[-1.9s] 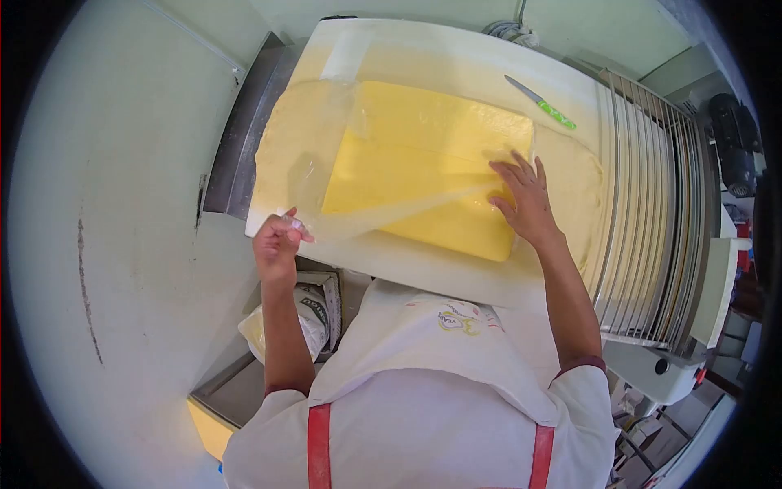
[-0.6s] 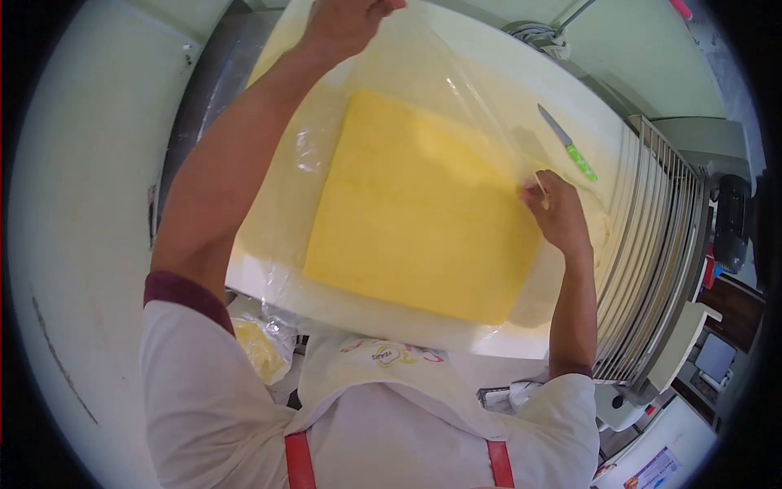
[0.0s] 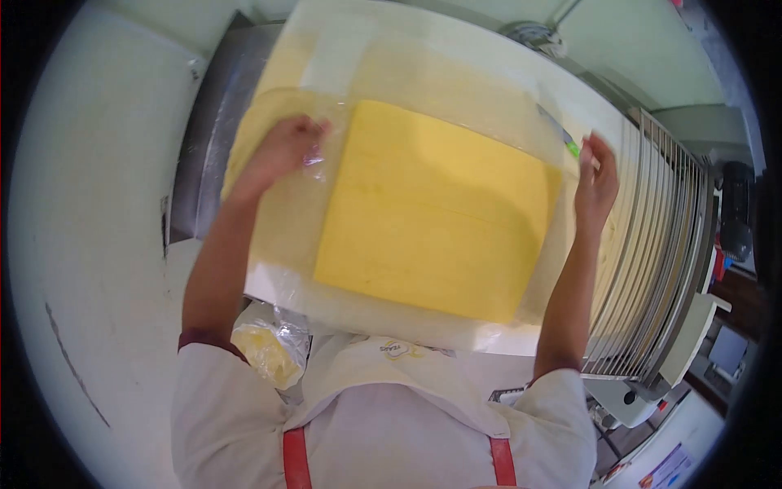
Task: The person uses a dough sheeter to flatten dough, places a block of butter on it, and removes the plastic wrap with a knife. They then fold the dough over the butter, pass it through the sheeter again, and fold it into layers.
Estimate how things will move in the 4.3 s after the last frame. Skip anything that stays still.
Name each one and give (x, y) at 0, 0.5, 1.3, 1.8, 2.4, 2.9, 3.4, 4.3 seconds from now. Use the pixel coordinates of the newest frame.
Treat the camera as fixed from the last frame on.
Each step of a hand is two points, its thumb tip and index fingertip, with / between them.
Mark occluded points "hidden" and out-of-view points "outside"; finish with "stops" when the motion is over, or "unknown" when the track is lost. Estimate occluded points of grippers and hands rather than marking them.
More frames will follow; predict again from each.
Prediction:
yellow butter slab: (434, 210) (495, 224) (465, 209) (442, 215) (446, 225) (441, 209) (436, 198) (464, 218)
clear plastic wrap: (434, 183) (422, 224) (469, 201) (441, 231) (448, 263) (445, 242) (437, 230) (499, 230)
left hand: (328, 126)/(316, 142) (419, 196)/(422, 254) (605, 266)/(579, 282) (386, 136)/(380, 94) (404, 201)/(401, 155) (413, 200)/(410, 155) unknown
right hand: (584, 151)/(592, 135) (471, 224)/(496, 187) (526, 337)/(519, 325) (542, 366)/(535, 353) (479, 278)/(464, 266) (470, 246)/(452, 229) (461, 235)/(441, 218) (532, 326)/(539, 333)

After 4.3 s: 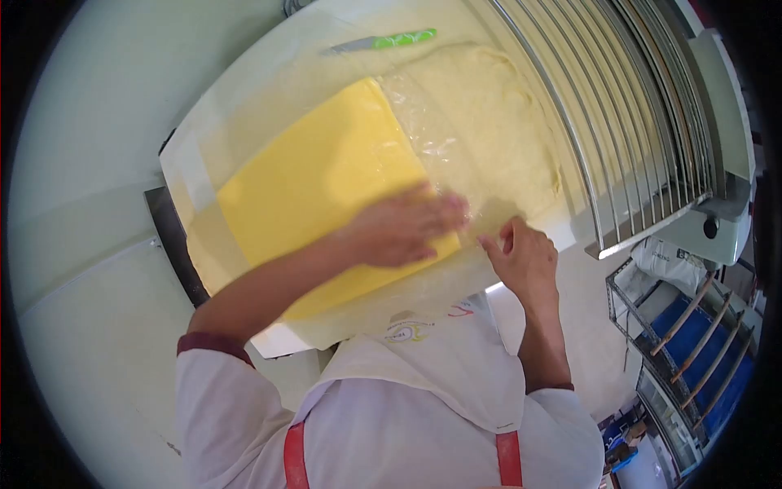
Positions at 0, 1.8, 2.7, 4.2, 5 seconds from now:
clear plastic wrap: (354, 189) (239, 418) (383, 368) hidden hidden
pale dough sheet: (470, 141) (470, 141) (470, 141) (468, 145) (327, 207)
left hand: (433, 246)/(461, 214) (277, 422)/(272, 416) (367, 364)/(360, 357) (510, 48)/(471, 36) (209, 170)/(221, 157)
right hand: (490, 241)/(508, 241) (206, 463)/(205, 454) (311, 376)/(309, 371) (534, 149)/(544, 135) (334, 263)/(315, 234)

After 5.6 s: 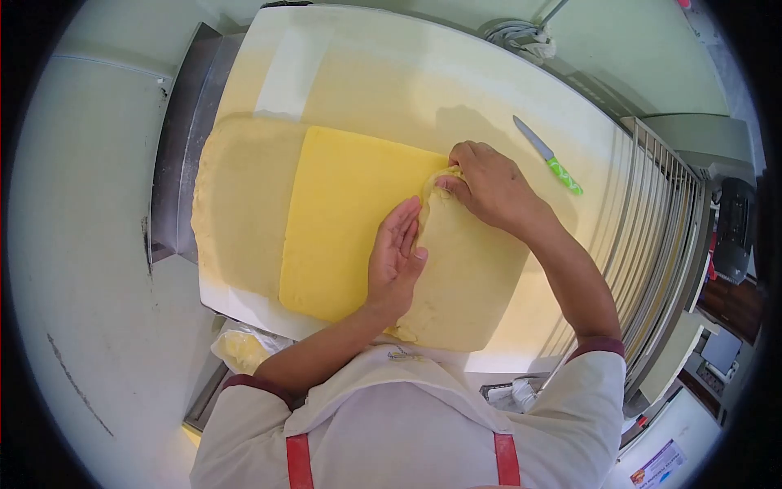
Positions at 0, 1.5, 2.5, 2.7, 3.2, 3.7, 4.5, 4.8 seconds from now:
pale dough sheet: (446, 251) (438, 249) (440, 256) (444, 255) (437, 254) (435, 250) (440, 276) (435, 267)
left hand: (427, 248)/(407, 202) (463, 155)/(452, 153) (506, 176)/(498, 170) (517, 181)/(510, 173) (525, 178)/(519, 173) (547, 190)/(541, 190) (399, 347)/(401, 347) (413, 344)/(411, 333)
right hand: (445, 177)/(461, 163) (482, 152)/(475, 149) (524, 184)/(524, 183) (523, 184)/(523, 182) (534, 183)/(531, 175) (539, 281)/(547, 266) (433, 356)/(439, 343) (433, 338)/(442, 311)

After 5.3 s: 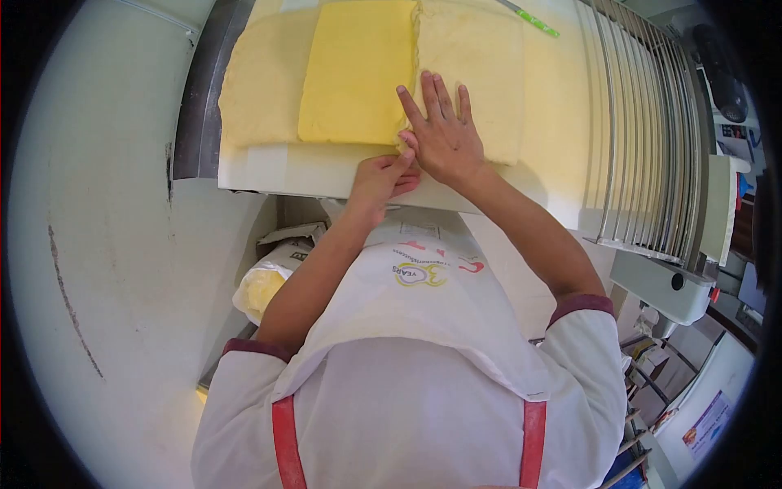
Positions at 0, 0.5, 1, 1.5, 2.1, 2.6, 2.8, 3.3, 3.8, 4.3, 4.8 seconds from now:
pale dough sheet: (446, 67) (441, 78) (438, 78) (437, 79) (437, 79) (431, 82) (430, 83) (429, 83) (430, 83) (286, 82) (287, 81)
left hand: (409, 152)/(408, 159) (399, 147)/(404, 149) (398, 145)/(399, 147) (424, 148)/(421, 149) (454, 156)/(452, 151) (470, 158)/(468, 152) (473, 158)/(471, 154) (483, 158)/(480, 155) (468, 170)/(467, 167) (224, 149)/(223, 149) (231, 101)/(229, 106)
right hand: (405, 130)/(407, 88) (423, 152)/(416, 149) (428, 151)/(422, 153) (448, 153)/(441, 157) (463, 157)/(458, 161) (479, 160)/(474, 167) (488, 158)/(481, 164) (496, 158)/(488, 168) (509, 161)/(499, 173) (510, 56)/(511, 32) (244, 40)/(250, 31)

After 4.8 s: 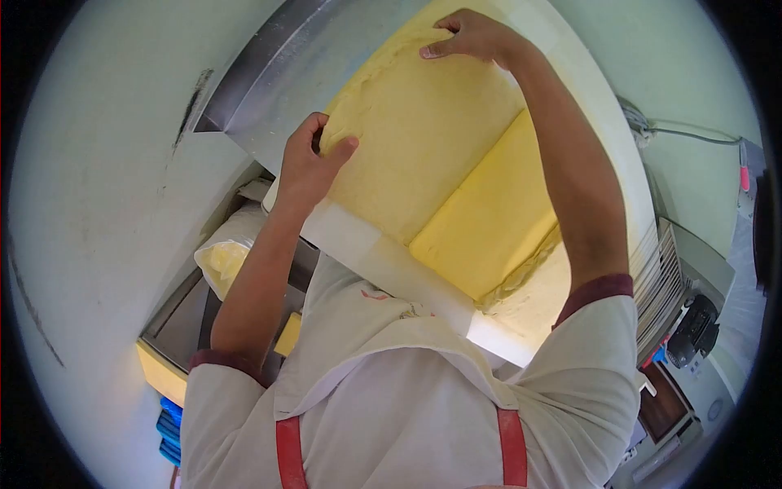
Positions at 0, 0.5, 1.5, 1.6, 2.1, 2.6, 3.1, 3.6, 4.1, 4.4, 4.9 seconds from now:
pale dough sheet: (422, 141) (450, 156) (534, 233) (535, 232) (512, 229) (516, 229) (517, 226) (516, 227) (520, 224) (519, 225) (529, 232)
left hand: (358, 139)/(342, 130) (430, 242)/(411, 197) (578, 174)/(585, 162) (580, 176)/(586, 166) (584, 179)/(574, 170) (584, 167)/(568, 159) (573, 152)/(560, 147) (555, 133)/(540, 128) (553, 121)/(541, 118) (543, 112)/(533, 109) (594, 161)/(584, 155)
right hand: (425, 56)/(431, 36) (562, 91)/(549, 53) (594, 200)/(601, 193) (600, 194)/(603, 187) (588, 183)/(582, 182) (584, 176)/(580, 178) (618, 213)/(620, 200) (582, 274)/(589, 263) (579, 270)/(585, 261) (577, 269)/(583, 262) (531, 269)/(568, 248)

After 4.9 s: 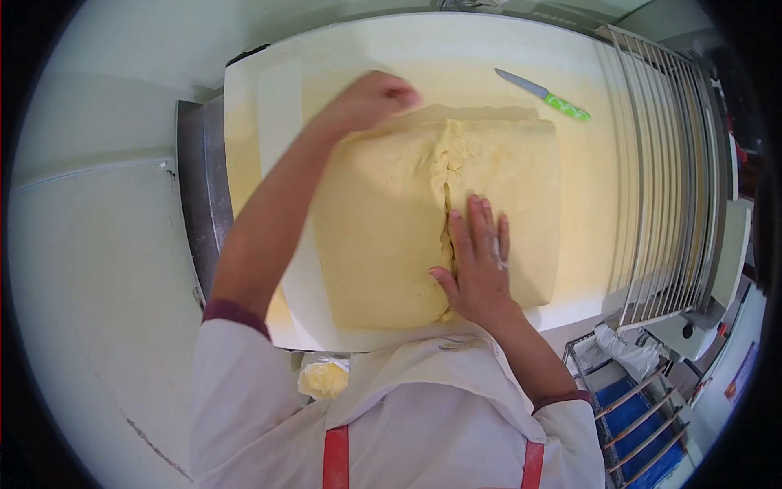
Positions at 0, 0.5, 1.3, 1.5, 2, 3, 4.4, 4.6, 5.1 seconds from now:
pale dough sheet: (440, 220) (440, 233) (454, 262) (454, 261) (435, 272) (431, 274) (425, 267) (420, 275) (420, 279)
left hand: (411, 105)/(406, 109) (462, 122)/(452, 109) (434, 252)/(464, 243) (438, 248)/(452, 243) (435, 268)/(454, 253) (411, 317)/(422, 286) (426, 328)/(432, 316) (414, 327)/(419, 317) (400, 325)/(404, 318)
right hand: (433, 270)/(458, 214) (403, 293)/(429, 250) (425, 322)/(436, 300) (428, 325)/(437, 306) (423, 325)/(427, 304) (430, 341)/(434, 325) (439, 325)/(446, 312) (442, 329)/(448, 318) (423, 333)/(428, 323)

